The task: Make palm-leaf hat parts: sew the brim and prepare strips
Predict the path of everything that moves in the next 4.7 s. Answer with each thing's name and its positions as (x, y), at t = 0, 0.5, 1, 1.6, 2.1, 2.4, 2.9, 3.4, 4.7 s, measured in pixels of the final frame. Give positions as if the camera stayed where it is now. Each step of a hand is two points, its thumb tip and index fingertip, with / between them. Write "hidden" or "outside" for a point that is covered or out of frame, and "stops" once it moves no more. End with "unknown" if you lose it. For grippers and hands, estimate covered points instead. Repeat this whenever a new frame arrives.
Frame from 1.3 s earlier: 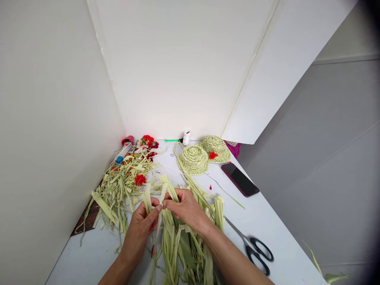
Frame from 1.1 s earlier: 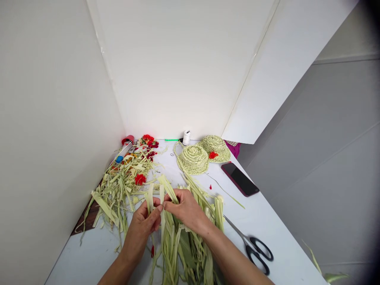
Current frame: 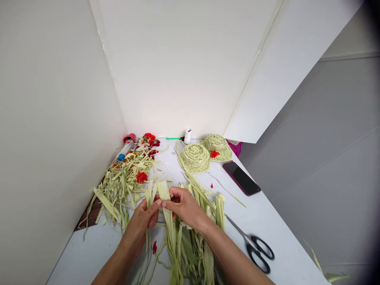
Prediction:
bunch of narrow palm-leaf strips: (149, 207) (146, 206) (148, 208) (147, 208) (140, 204) (137, 202) (150, 207) (150, 210) (147, 213)
wide pale palm leaf: (167, 210) (167, 211) (166, 213) (165, 212) (154, 223) (160, 217) (166, 210) (166, 212) (183, 220)
left hand: (161, 198)/(157, 209) (161, 199)/(155, 207) (164, 203)/(162, 203) (161, 201)/(157, 208) unknown
right hand: (161, 204)/(169, 206) (162, 203)/(170, 204) (162, 207)/(166, 207) (160, 208)/(163, 206) (156, 237)/(163, 225) (215, 235)/(209, 228) (164, 204)/(166, 206) (165, 206)/(170, 211) (183, 212)/(192, 210)

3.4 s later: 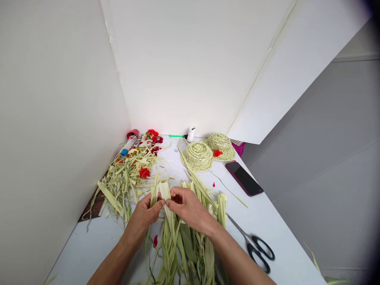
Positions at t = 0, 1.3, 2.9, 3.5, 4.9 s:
bunch of narrow palm-leaf strips: (153, 205) (151, 208) (155, 212) (147, 214) (147, 206)
wide pale palm leaf: (169, 207) (188, 216) (209, 217) hidden hidden
wide pale palm leaf: hidden hidden hidden (169, 224) (170, 207)
left hand: (164, 199)/(162, 203) (158, 193)/(157, 195) (164, 198)/(165, 198) (156, 190)/(160, 196) (166, 197)/(160, 198)
right hand: (168, 202)/(173, 207) (189, 208)/(196, 207) (189, 215)/(193, 219) (170, 213)/(173, 209) (168, 194)/(167, 191)

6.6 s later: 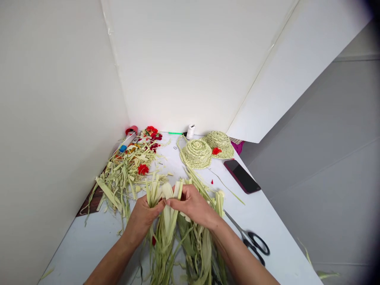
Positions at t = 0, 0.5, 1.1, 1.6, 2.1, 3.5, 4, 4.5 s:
bunch of narrow palm-leaf strips: (153, 203) (147, 205) (150, 203) (154, 203) (144, 206) (155, 204) (152, 202) (144, 208)
left hand: (168, 200)/(164, 200) (156, 188)/(155, 193) (165, 195)/(159, 206) (168, 200)/(162, 205) (156, 190)/(149, 200) (172, 202)/(165, 206) (167, 198)/(163, 202) (155, 188)/(149, 198)

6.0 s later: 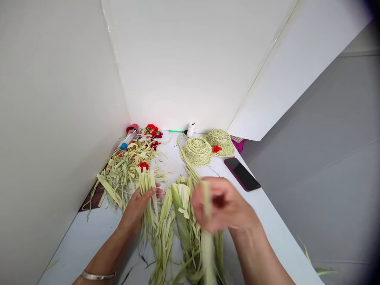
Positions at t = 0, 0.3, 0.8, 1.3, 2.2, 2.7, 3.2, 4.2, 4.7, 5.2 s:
bunch of narrow palm-leaf strips: (149, 203) (150, 199) (154, 197) (148, 197) (150, 199) (148, 198) (141, 204) (151, 197) (144, 195) (152, 201)
wide pale palm leaf: (207, 220) (167, 204) hidden hidden hidden hidden hidden hidden hidden hidden
wide pale palm leaf: hidden hidden (164, 218) (160, 203) (165, 201) (164, 209) (164, 205) (165, 198) (164, 201) (163, 205)
left hand: (158, 187)/(158, 187) (164, 191)/(163, 195) (165, 201)/(164, 198) (163, 192)/(161, 192) (164, 191)/(159, 200) (165, 195)/(156, 201) (150, 183)/(148, 185) (164, 191)/(160, 198) (158, 187)/(150, 199) (163, 191)/(165, 195)
right hand: (187, 220)/(186, 208) (168, 188)/(167, 190) (164, 210)/(164, 185) (166, 199)/(167, 180) (167, 190)/(170, 196) (165, 209)/(168, 211) unknown

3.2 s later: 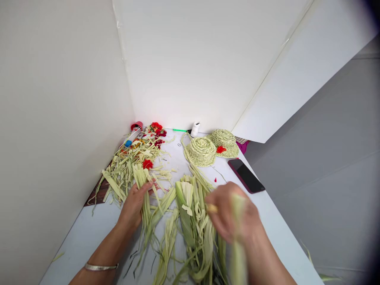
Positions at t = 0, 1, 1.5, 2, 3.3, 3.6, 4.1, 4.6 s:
bunch of narrow palm-leaf strips: (145, 201) (156, 195) (149, 193) (157, 199) (153, 205) (157, 207) (146, 205) (158, 199)
wide pale palm leaf: (170, 203) (170, 197) (169, 200) (168, 203) (214, 250) (164, 202) hidden hidden
wide pale palm leaf: hidden hidden hidden hidden hidden hidden (170, 207) (176, 202)
left hand: (155, 181)/(152, 183) (169, 190)/(165, 196) (162, 186)/(154, 197) (169, 190)/(169, 194) (162, 183)/(163, 190) (170, 195)/(167, 203) (163, 185)/(158, 195) (174, 201)/(165, 208)

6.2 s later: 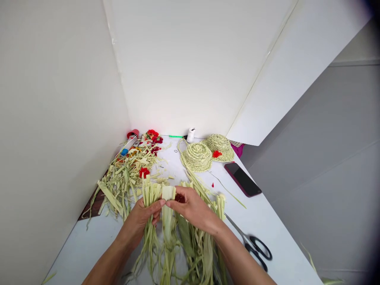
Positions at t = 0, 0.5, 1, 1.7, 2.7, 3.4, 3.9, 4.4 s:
wide pale palm leaf: (167, 209) (166, 224) (218, 232) (167, 207) hidden (167, 204) (166, 223) hidden
left hand: (167, 203)/(156, 211) (165, 201)/(155, 208) (156, 192)/(154, 196) (169, 207)/(157, 215) (159, 194)/(161, 196) (168, 202)/(162, 209) (161, 198)/(155, 206) (155, 193)/(156, 193)
right hand: (170, 202)/(171, 207) (171, 232)/(171, 232) (196, 239)/(198, 242) (168, 207)/(171, 204) unknown

